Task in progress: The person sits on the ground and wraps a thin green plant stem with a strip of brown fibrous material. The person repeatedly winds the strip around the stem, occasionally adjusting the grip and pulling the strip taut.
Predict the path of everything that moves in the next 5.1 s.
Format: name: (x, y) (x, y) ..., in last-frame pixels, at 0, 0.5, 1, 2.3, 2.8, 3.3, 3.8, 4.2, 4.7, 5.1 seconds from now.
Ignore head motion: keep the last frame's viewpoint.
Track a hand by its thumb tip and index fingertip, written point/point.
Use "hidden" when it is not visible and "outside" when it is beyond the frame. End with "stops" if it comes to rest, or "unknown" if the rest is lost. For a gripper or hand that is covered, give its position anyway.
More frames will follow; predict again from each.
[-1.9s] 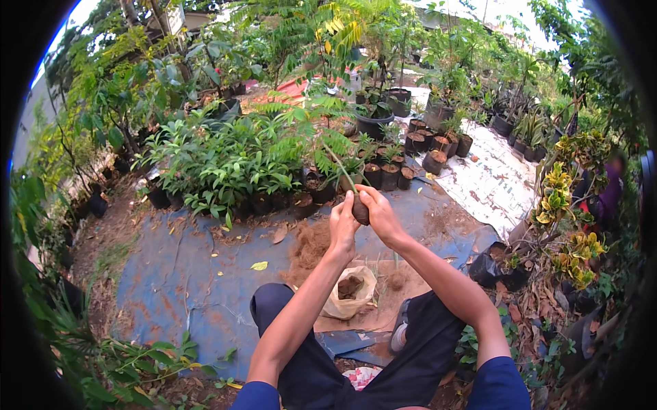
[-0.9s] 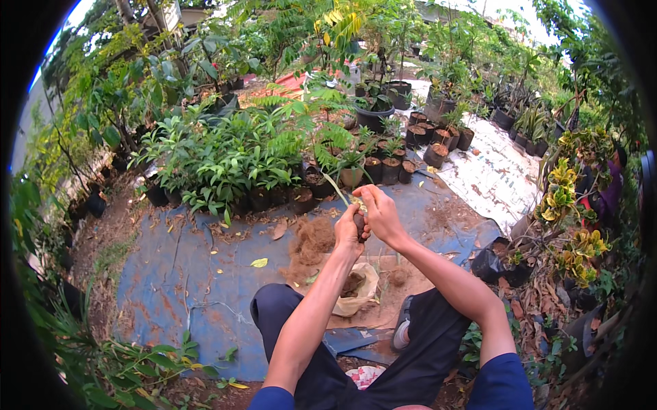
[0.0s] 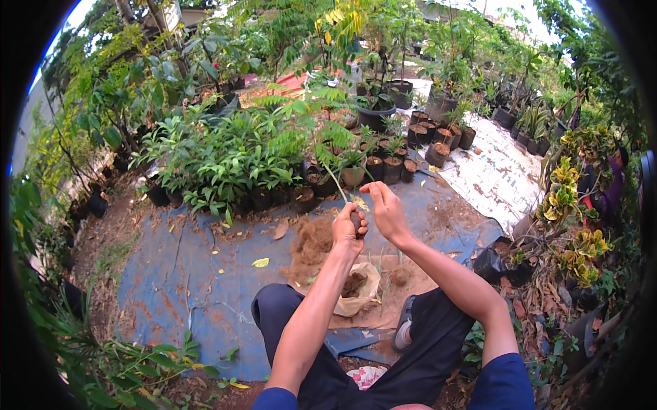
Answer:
brown soil ball with green plant stem: (355, 222) (351, 218) (354, 222) (348, 217) (352, 222) (353, 214) (353, 221) (360, 212) (375, 212) (374, 211)
left hand: (353, 202)/(356, 208) (343, 200)/(352, 198) (349, 195)/(355, 207) (342, 199)/(350, 193) (345, 198)/(349, 205) (343, 195)/(355, 193) (349, 200)/(349, 200) (329, 195)/(354, 197) (334, 205)/(339, 207) (339, 208)/(345, 210)
right hand: (375, 184)/(368, 192) (378, 183)/(370, 189) (377, 185)/(369, 190) (376, 185)/(369, 191) (375, 185)/(368, 192) (376, 184)/(369, 189) (372, 186)/(368, 192) (356, 206)/(365, 201) (369, 192)/(365, 198) (367, 195)/(361, 198)

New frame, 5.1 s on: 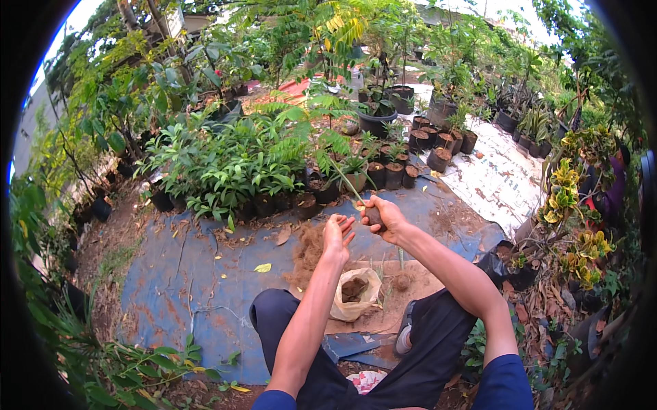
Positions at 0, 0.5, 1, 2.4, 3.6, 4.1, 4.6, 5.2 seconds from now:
brown soil ball with green plant stem: (374, 216) (375, 214) (380, 209) (353, 222) (347, 227) (345, 225) (356, 214) (387, 188)
left hand: (339, 214)/(345, 215) (343, 215)/(349, 216) (349, 211)/(356, 215) (344, 200)/(358, 199) (339, 209)/(349, 203) (334, 210)/(339, 200) (328, 201)/(346, 194) (333, 199)/(343, 203)
right hand: (366, 201)/(360, 204) (371, 195)/(363, 197) (378, 192)/(369, 192) (384, 183)/(371, 196) (375, 187)/(366, 195) (367, 193)/(362, 200) (347, 215)/(352, 209) (377, 183)/(377, 180)

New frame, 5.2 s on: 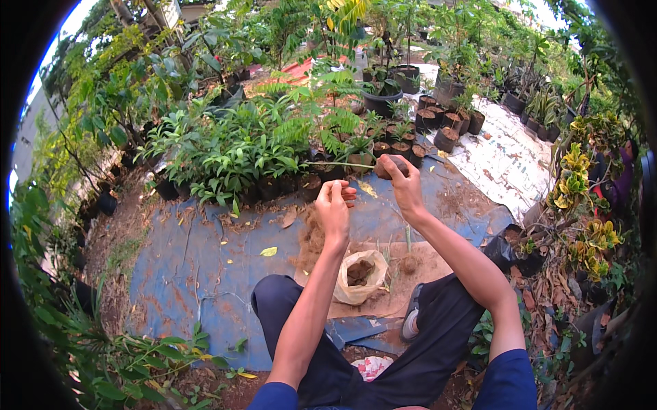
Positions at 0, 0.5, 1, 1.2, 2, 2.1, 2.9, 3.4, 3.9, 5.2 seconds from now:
brown soil ball with green plant stem: (392, 167) (392, 174) (382, 192) (378, 196) (372, 194) (373, 198) (366, 203) (369, 196) (364, 195) (360, 214)
left hand: (335, 180)/(346, 184) (340, 174)/(361, 188) (344, 177)/(358, 190) (342, 182)/(354, 191) (340, 184)/(348, 191) (338, 184)/(345, 191) (334, 183)/(340, 189) (338, 184)/(342, 189) (366, 180)/(361, 175) (358, 192)/(361, 185)
right hand: (381, 162)/(381, 159) (403, 156)/(388, 155) (378, 172)/(370, 181) (373, 174)/(367, 184) (376, 169)/(359, 181) (373, 174)/(359, 183) (358, 187)/(354, 184) (360, 177)/(356, 177) (371, 169)/(357, 172) (383, 173)/(369, 184)

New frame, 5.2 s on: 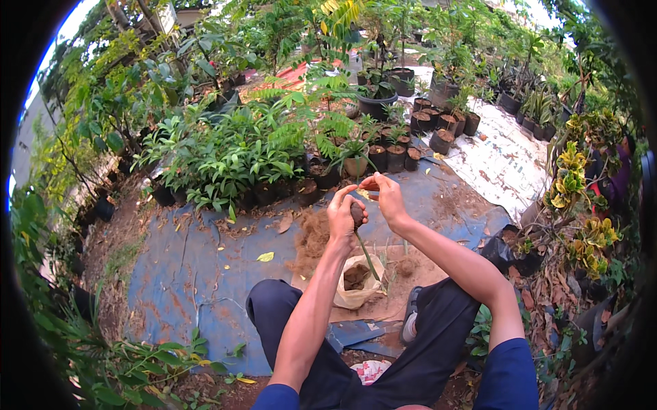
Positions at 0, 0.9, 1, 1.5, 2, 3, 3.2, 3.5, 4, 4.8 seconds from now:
brown soil ball with green plant stem: (355, 213) (353, 208) (354, 206) (355, 209) (348, 211) (352, 206) (351, 206) (354, 199) (376, 191) (376, 189)
left hand: (352, 192)/(355, 184) (345, 189)/(351, 180) (346, 189)/(353, 181) (343, 188)/(353, 183) (330, 181)/(351, 198) (345, 181)/(355, 187) (346, 183)/(354, 188) (342, 178)/(355, 179) (323, 177)/(342, 179) (328, 177)/(345, 181)
right hand: (377, 172)/(364, 184) (377, 172)/(364, 184) (376, 172)/(363, 183) (378, 171)/(364, 184) (376, 171)/(361, 185) (382, 168)/(363, 185) (378, 168)/(361, 187) (358, 181)/(349, 191) (371, 171)/(368, 179) (369, 168)/(365, 180)

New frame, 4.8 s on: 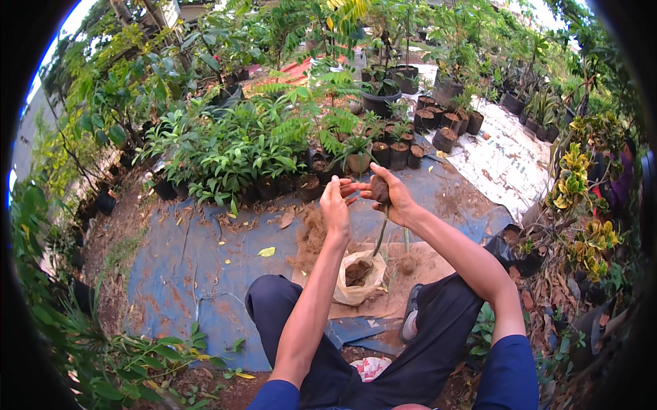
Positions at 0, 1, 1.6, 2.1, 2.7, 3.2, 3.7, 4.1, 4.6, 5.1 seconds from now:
brown soil ball with green plant stem: (380, 190) (381, 189) (373, 193) (379, 195) (374, 197) (385, 200) (377, 197) (361, 206) stops
left hand: (332, 177)/(349, 181) (338, 179)/(351, 184) (333, 181)/(345, 184) (336, 183)/(345, 183) (332, 186)/(340, 186) (335, 189)/(343, 190) (362, 182)/(369, 187) (351, 183)/(365, 189) (353, 188)/(355, 181) (358, 185)/(364, 189)
right hand: (373, 169)/(369, 180) (378, 171)/(368, 174) (366, 174)/(362, 182) (375, 166)/(368, 186) (367, 176)/(362, 183) (380, 168)/(377, 183) (378, 165)/(371, 184) (373, 169)/(364, 183) (362, 184)/(359, 193) (377, 163)/(376, 173)

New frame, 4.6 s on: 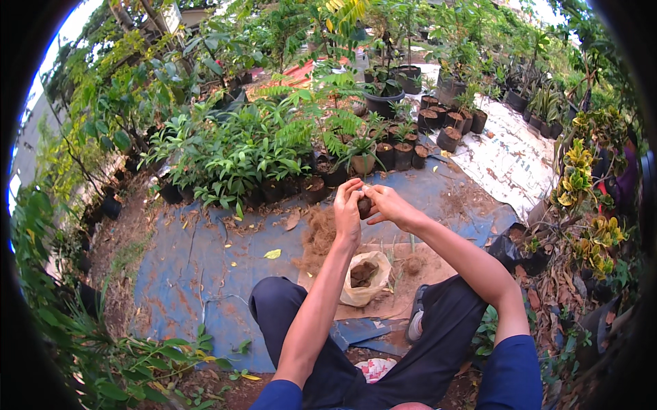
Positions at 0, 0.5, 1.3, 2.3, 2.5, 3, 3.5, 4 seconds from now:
brown soil ball with green plant stem: (363, 205) (364, 208) (358, 206) (367, 202) (380, 195) (376, 186) (380, 191) (384, 193)
left hand: (356, 189)/(358, 182) (360, 186)/(367, 190) (352, 187)/(362, 181) (346, 184)/(347, 179) (338, 183)/(348, 184) (344, 186)/(350, 186) (341, 181)/(352, 187) (339, 182)/(347, 189)
right hand: (364, 186)/(362, 194) (379, 164)/(379, 174) (376, 169)/(370, 184) (362, 187)/(356, 192) (373, 180)/(370, 182) (375, 169)/(365, 176) (378, 171)/(368, 176) (374, 168)/(373, 179)

